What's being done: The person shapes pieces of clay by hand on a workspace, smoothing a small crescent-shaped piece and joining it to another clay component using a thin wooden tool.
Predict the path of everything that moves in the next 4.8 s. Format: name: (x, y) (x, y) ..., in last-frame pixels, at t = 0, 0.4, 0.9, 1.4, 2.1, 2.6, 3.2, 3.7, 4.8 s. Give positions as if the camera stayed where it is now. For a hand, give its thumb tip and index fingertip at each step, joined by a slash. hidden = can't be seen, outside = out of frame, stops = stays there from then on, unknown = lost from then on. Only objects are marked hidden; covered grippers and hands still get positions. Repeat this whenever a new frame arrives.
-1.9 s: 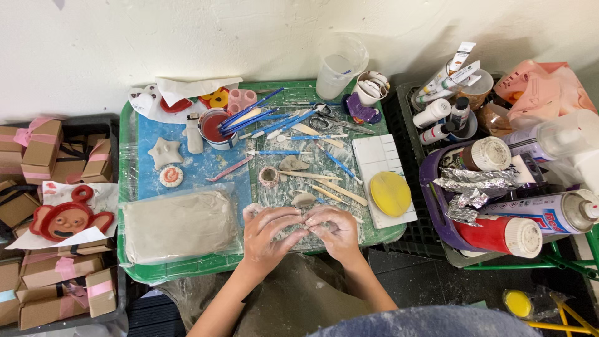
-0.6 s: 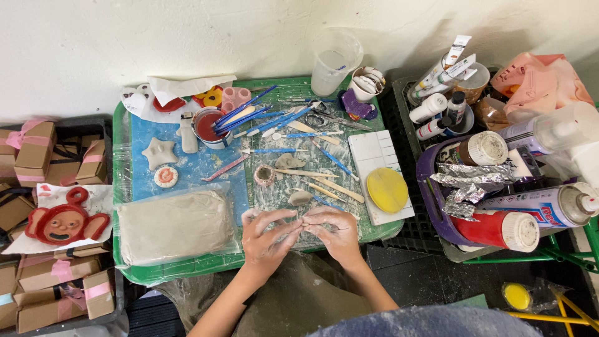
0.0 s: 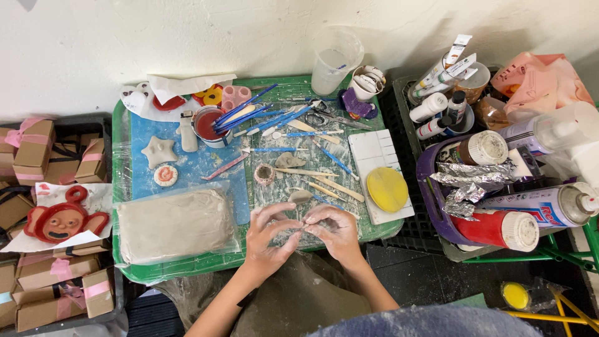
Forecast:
tiny gray clay bit: (303, 224) (306, 225) (310, 222) (309, 221) (307, 226) (305, 222) (313, 210) hidden hidden
left hand: (299, 233)/(297, 223) (303, 231)/(300, 224) (306, 237)/(302, 222) (306, 234)/(303, 217) (304, 233)/(304, 223) (304, 232)/(302, 220) (292, 216)/(283, 192) (298, 210)/(296, 191) (297, 206)/(293, 190)
right hand: (309, 228)/(310, 223) (309, 230)/(311, 224) (315, 228)/(315, 225) (316, 228)/(316, 224) (309, 236)/(312, 227) (312, 227)/(309, 220) (315, 214)/(315, 207) (306, 212)/(306, 205) (315, 205)/(318, 197)

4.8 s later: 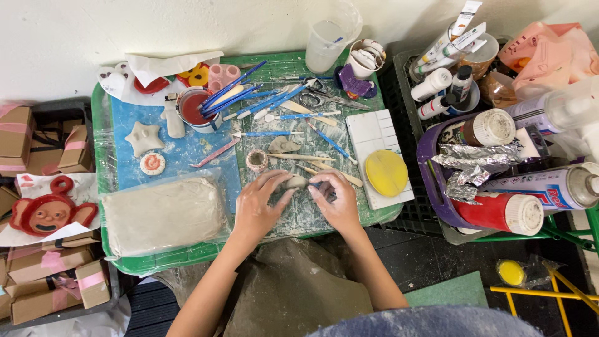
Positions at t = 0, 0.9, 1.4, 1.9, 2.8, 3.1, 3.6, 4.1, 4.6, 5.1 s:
left hand: (292, 192)/(287, 175) (290, 193)/(288, 176) (290, 194)/(288, 176) (291, 194)/(288, 176) (293, 215)/(289, 209) (292, 217)/(292, 209) (293, 213)/(295, 204) (295, 214)/(297, 206) (292, 211)/(295, 204) (292, 210)/(293, 203)
right hand: (311, 189)/(314, 182) (301, 193)/(302, 187) (298, 196)/(302, 189) (300, 196)/(303, 189) (303, 217)/(305, 210) stops

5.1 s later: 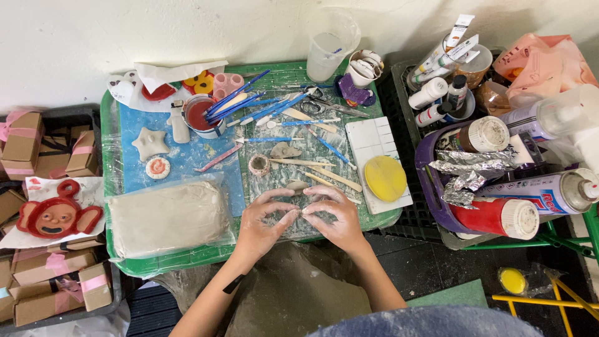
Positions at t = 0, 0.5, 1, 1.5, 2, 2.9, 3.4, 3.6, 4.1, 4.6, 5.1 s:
tiny gray clay bit: (300, 211) (300, 210) (300, 210) (301, 211) (304, 201) (296, 195) (301, 194) (301, 195) (294, 196) stops
left hand: (294, 214)/(295, 207) (296, 216)/(298, 208) (296, 216)/(298, 207) (297, 217)/(299, 208) (293, 211)/(292, 196) (292, 200)/(284, 184) (291, 198)/(283, 182) (287, 200)/(280, 181) (289, 200)/(281, 184) (285, 212)/(282, 204) (263, 205)/(260, 199)
right hand: (304, 217)/(306, 209) (305, 213)/(307, 207) (306, 212)/(306, 207) (307, 213)/(308, 208) (307, 205)/(309, 200) (301, 200)/(303, 192) (306, 196)/(314, 192) (304, 199)/(309, 191) (297, 200)/(302, 196) (298, 197)/(300, 192) (296, 161)/(297, 154)

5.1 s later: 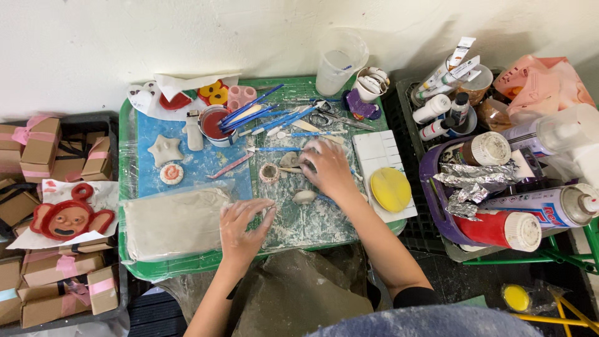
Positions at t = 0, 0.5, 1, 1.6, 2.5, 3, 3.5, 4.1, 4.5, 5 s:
tiny gray clay bit: (302, 203) (302, 203) (296, 213) (299, 215) (300, 216) (300, 221) (298, 222) (295, 225) (274, 234) hidden
left hand: (272, 211)/(269, 204) (284, 212)/(281, 204) (292, 218)/(288, 210) (295, 220)/(292, 214) (294, 226)/(297, 214) (294, 226)/(293, 217) (294, 228)/(292, 223) (281, 213)/(294, 203) (260, 194)/(294, 185) (241, 197)/(282, 181)
right hand: (303, 170)/(305, 163) (305, 206)/(307, 202) (303, 214)/(303, 211) (305, 220)/(305, 210) (302, 219)/(297, 218) (305, 226)/(294, 223) (303, 228)/(300, 220) (301, 228)/(300, 223) (278, 241)/(278, 227) (280, 239)/(272, 221)

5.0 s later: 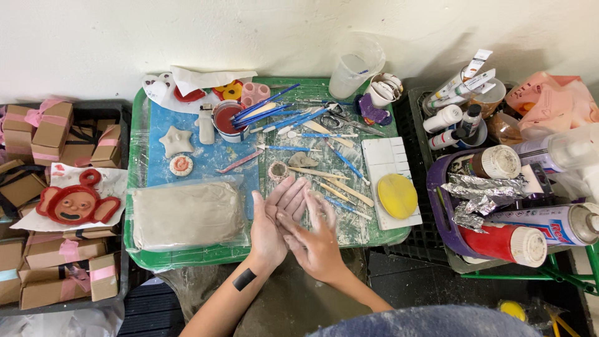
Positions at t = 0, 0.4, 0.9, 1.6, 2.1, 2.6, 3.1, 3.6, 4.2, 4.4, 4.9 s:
tiny gray clay bit: hidden hidden hidden hidden (284, 220) (309, 216) (308, 218) hidden hidden hidden hidden
left hand: (252, 192)/(293, 178) (239, 192)/(285, 174) (267, 197)/(299, 177) (258, 206)/(297, 168) (240, 187)/(286, 158) (299, 214)/(319, 214) (305, 213)/(319, 219) (317, 220)/(323, 197) (371, 243)/(375, 225) (361, 240)/(365, 222) (340, 235)/(343, 215)
right hand: (287, 236)/(282, 218) (282, 240)/(275, 227) (306, 223)/(311, 179) (319, 189)/(332, 144) (293, 230)/(290, 215) (315, 217)/(317, 211) (313, 224)/(315, 215) (368, 199)/(373, 193) (398, 195)/(394, 179) (400, 196)/(396, 185) (397, 188)/(400, 179)

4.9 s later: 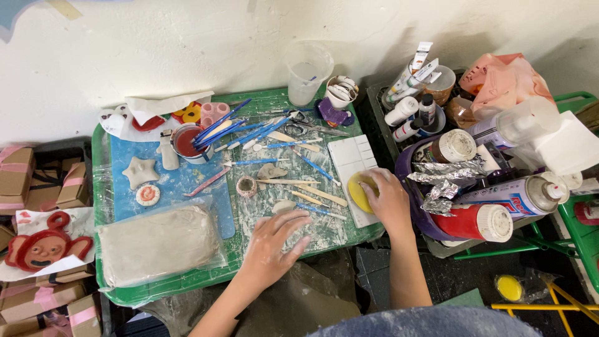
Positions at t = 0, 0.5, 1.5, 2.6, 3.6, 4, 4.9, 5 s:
left hand: (308, 240)/(308, 219) (278, 230)/(275, 212) (277, 218)/(268, 200) (278, 217)/(269, 199) (278, 214)/(271, 200) (278, 213)/(271, 199) stops
right hand: (363, 184)/(364, 175) (361, 191)/(361, 188) (287, 217)/(290, 210) (289, 217)/(292, 211) (290, 215)/(297, 206) (291, 214)/(298, 205) (291, 206)/(292, 196) (289, 202)/(291, 194)

